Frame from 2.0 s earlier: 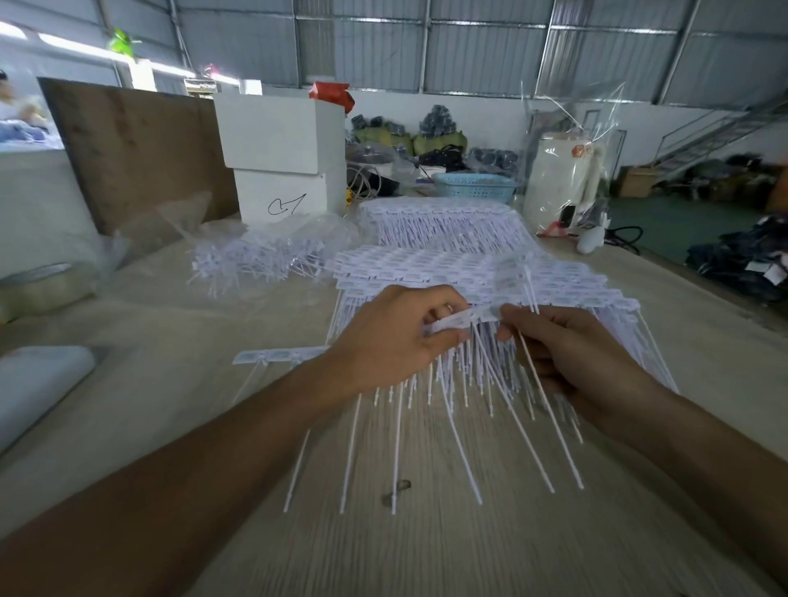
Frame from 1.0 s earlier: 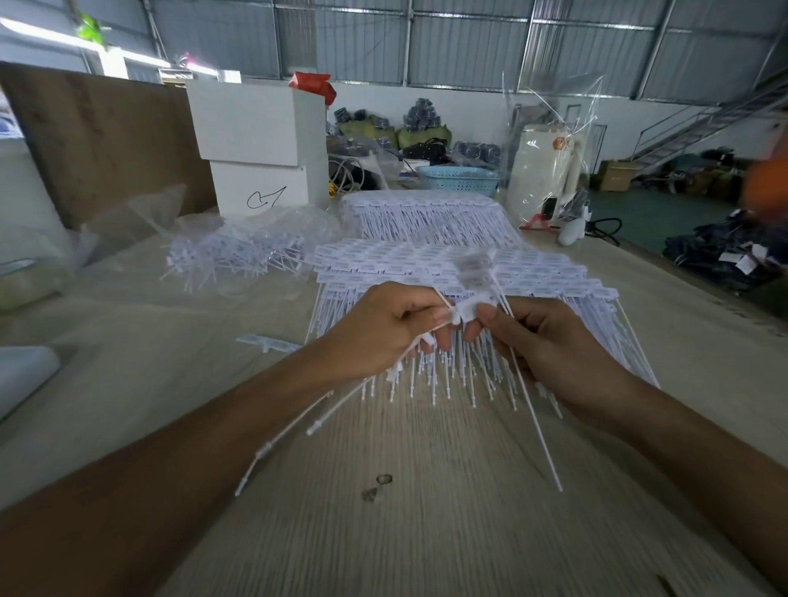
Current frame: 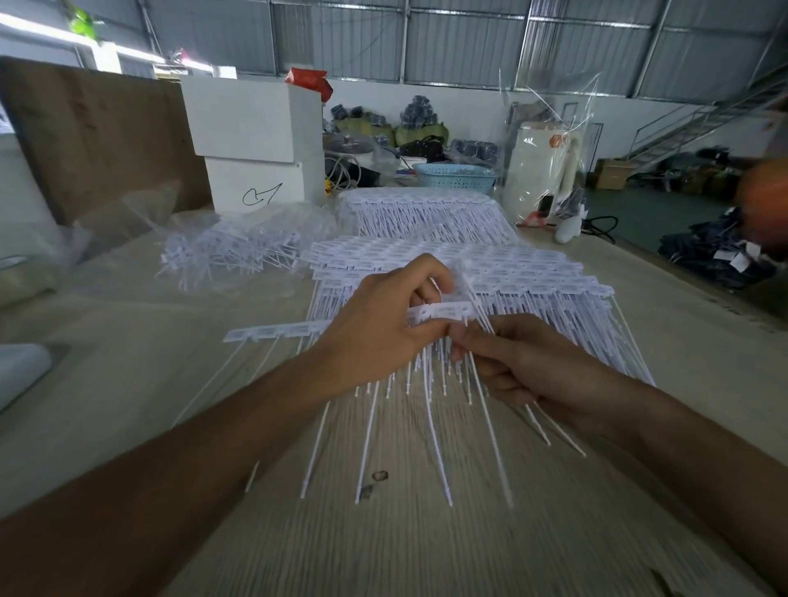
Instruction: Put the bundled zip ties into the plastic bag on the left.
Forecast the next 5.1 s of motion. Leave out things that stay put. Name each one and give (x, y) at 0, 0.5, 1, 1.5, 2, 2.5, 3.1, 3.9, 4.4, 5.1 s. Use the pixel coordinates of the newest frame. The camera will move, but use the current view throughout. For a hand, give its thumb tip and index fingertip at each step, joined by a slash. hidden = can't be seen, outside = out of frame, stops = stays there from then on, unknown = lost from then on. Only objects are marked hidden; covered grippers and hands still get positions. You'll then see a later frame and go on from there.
strip of white zip ties: (416, 320) (416, 325) (411, 312) (408, 343) (404, 302) (424, 300) (428, 316) (431, 294) stops
bunch of loose white zip ties: (483, 314) (503, 279) (488, 299) (492, 291) (487, 287) (487, 290) (510, 276) (496, 294) (495, 285) (512, 276)
left hand: (452, 326)/(448, 293) (451, 330)/(453, 295) (440, 304)/(442, 288) (434, 306)/(445, 324) (437, 309)/(440, 286) (465, 307)/(444, 277) (455, 327)/(446, 302) (425, 306)/(440, 281) (444, 289)/(447, 270) (438, 288)/(446, 276)
right hand: (452, 325)/(458, 357) (483, 290)/(499, 324) (470, 303)/(475, 348) (486, 302)/(481, 333) (478, 293)/(463, 329) (469, 293)/(461, 331) (489, 285)/(491, 314) (479, 302)/(471, 330) (472, 292)/(484, 331) (491, 277)/(470, 314)

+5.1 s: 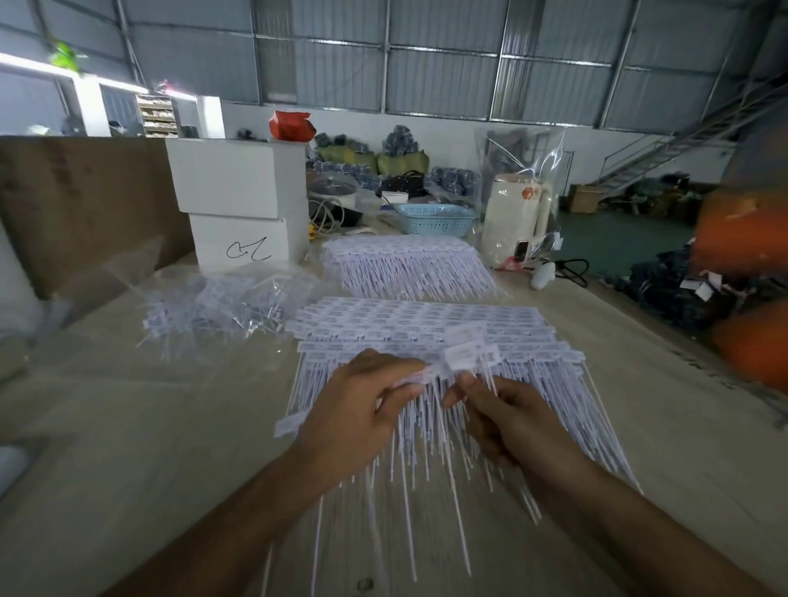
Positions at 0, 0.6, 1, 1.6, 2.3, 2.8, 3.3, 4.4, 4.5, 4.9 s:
strip of white zip ties: (412, 379) (437, 381) (431, 386) (428, 391) (421, 386) (432, 374) (424, 385) (419, 373) (421, 371) (415, 363)
bunch of loose white zip ties: (485, 369) (501, 368) (496, 369) (491, 370) (494, 375) (495, 372) (484, 384) (487, 370) (489, 377) (500, 360)
left hand: (417, 378)/(425, 363) (437, 387)/(436, 366) (421, 374)/(438, 393) (430, 393)/(443, 385) (442, 402)/(446, 360) (415, 377)/(427, 360) (405, 373)/(429, 369) (397, 360)/(415, 350) (396, 361)/(418, 354) (422, 370)/(423, 343)
right hand: (466, 373)/(448, 404) (471, 369)/(488, 418) (466, 370)/(456, 402) (474, 366)/(461, 392) (461, 372)/(466, 412) (459, 372)/(469, 411) (459, 386)/(487, 419) (471, 377)/(452, 406) (479, 378)/(468, 403) (474, 365)/(447, 383)

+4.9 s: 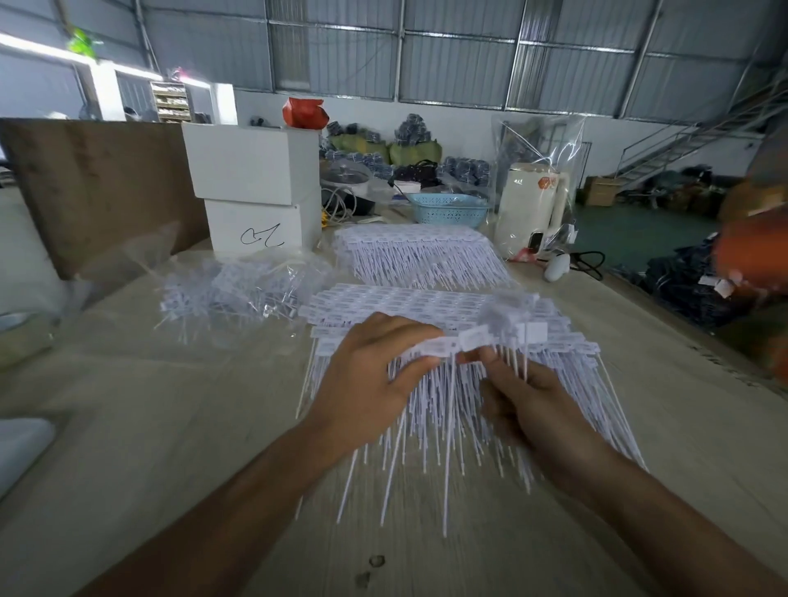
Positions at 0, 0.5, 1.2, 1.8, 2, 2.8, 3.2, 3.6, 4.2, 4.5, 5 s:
strip of white zip ties: (428, 348) (451, 373) (438, 365) (425, 364) (414, 357) (409, 354) (416, 356) (424, 363) (444, 365) (437, 365) (443, 369)
bunch of loose white zip ties: (515, 347) (505, 363) (501, 358) (502, 356) (508, 352) (517, 350) (516, 346) (499, 361) (516, 352) (502, 359) (503, 355)
left hand: (435, 355)/(436, 328) (450, 380)/(457, 349) (417, 364)/(431, 356) (435, 366)/(443, 352) (427, 366)/(427, 341) (415, 363)/(414, 339) (422, 365)/(419, 342) (432, 371)/(431, 348) (431, 385)/(453, 349) (435, 368)/(435, 347) (435, 365)/(442, 371)
right hand: (488, 351)/(460, 369) (462, 370)/(462, 402) (464, 370)/(479, 409) (473, 362)/(494, 409) (481, 351)/(500, 408) (476, 376)/(460, 371) (502, 341)/(466, 371) (470, 370)/(460, 401) (468, 368)/(475, 388) (465, 367)/(456, 395) (470, 371)/(477, 408)

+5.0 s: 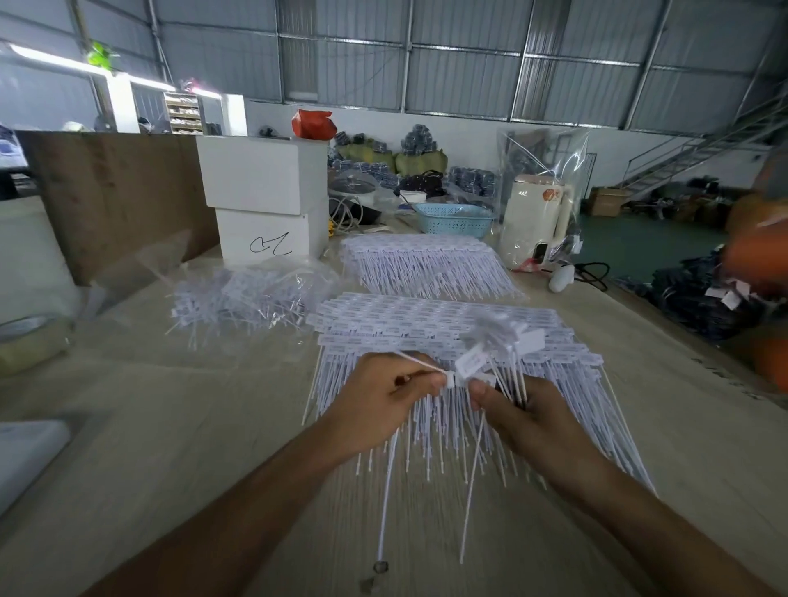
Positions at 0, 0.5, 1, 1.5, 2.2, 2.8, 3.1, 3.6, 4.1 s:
strip of white zip ties: (448, 379) (436, 390) (445, 387) (455, 372) (451, 376) (460, 370) (450, 380) hidden hidden
bunch of loose white zip ties: (507, 367) (554, 348) (492, 368) (501, 362) (498, 363) (549, 353) (491, 372) (479, 376) (407, 388)
left hand: (441, 375)/(447, 381) (454, 399)/(457, 377) (460, 397)/(449, 378) (440, 381)/(449, 350) (438, 369)/(454, 372) (446, 370)/(459, 350) (452, 385)/(461, 360) (452, 386)/(451, 337) (261, 325)/(239, 321)
right hand: (475, 382)/(482, 418) (525, 348)/(540, 391) (470, 376)/(498, 417) (480, 374)/(480, 401) (479, 372)/(503, 406) (538, 352)/(547, 385) (479, 370)/(451, 405) (471, 383)/(481, 420) (399, 403)/(391, 435)

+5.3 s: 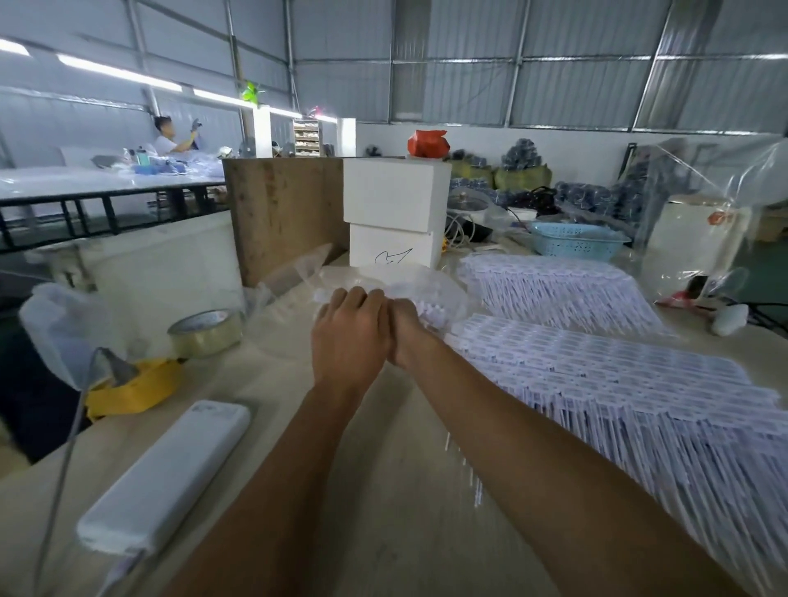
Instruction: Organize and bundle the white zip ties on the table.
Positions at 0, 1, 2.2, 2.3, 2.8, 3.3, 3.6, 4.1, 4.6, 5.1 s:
clear plastic bag of zip ties: (376, 293) (408, 315) stops
strip of white zip ties: hidden (615, 402) (624, 407) (611, 415) (540, 418) (547, 407) (548, 434) (552, 430) (539, 421) (521, 426)
left hand: (372, 308)/(374, 311) (490, 384)/(490, 369) (463, 327)/(464, 310) (455, 326)/(460, 313) (411, 326)/(417, 329) (412, 318)/(414, 317) (533, 365)/(537, 347) (629, 441)/(651, 412) (636, 434)/(664, 428) (631, 441)/(665, 416)
right hand: (383, 306)/(371, 306) outside outside outside (736, 415)/(716, 401) (733, 449)/(724, 453) (715, 434)/(707, 443) (709, 435)/(712, 457) (680, 451)/(697, 489) (680, 440)/(669, 450)

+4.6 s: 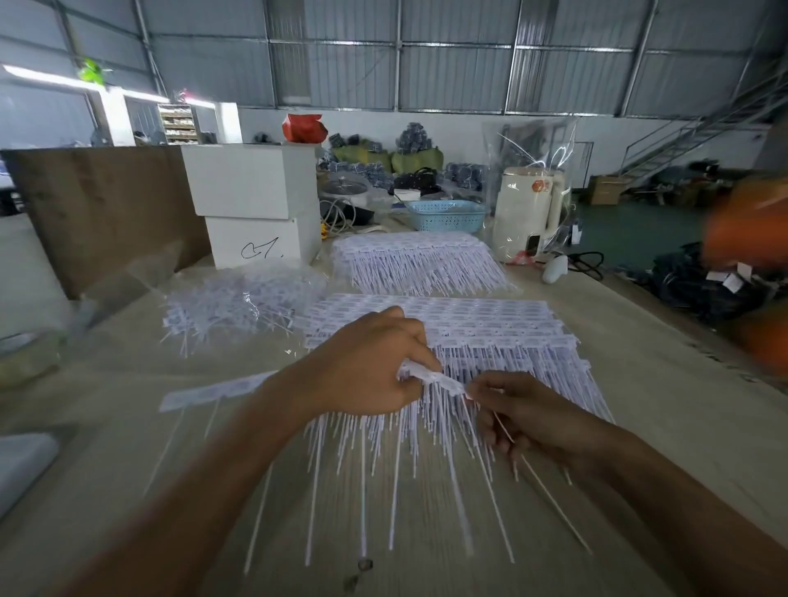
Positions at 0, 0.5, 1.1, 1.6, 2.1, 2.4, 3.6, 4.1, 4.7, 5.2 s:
strip of white zip ties: (351, 382) (343, 389) (340, 386) (342, 379) (336, 380) (328, 398) (342, 376) (331, 373) (327, 391) (321, 392)
left hand: (424, 375)/(448, 366) (432, 383)/(457, 356) (436, 374)/(449, 375) (442, 385)/(456, 368) (445, 375)/(459, 357) (439, 378)/(452, 347) (432, 372)/(441, 338) (422, 372)/(420, 364) (429, 378)/(429, 377) (431, 375)/(426, 365)
right hand: (464, 382)/(469, 408) (463, 373)/(457, 383) (471, 371)/(467, 384) (474, 371)/(473, 397) (479, 357)/(485, 375) (480, 360)/(486, 383) (458, 358)/(467, 388) (453, 358)/(445, 395) (457, 365)/(439, 402) (470, 346)/(462, 393)

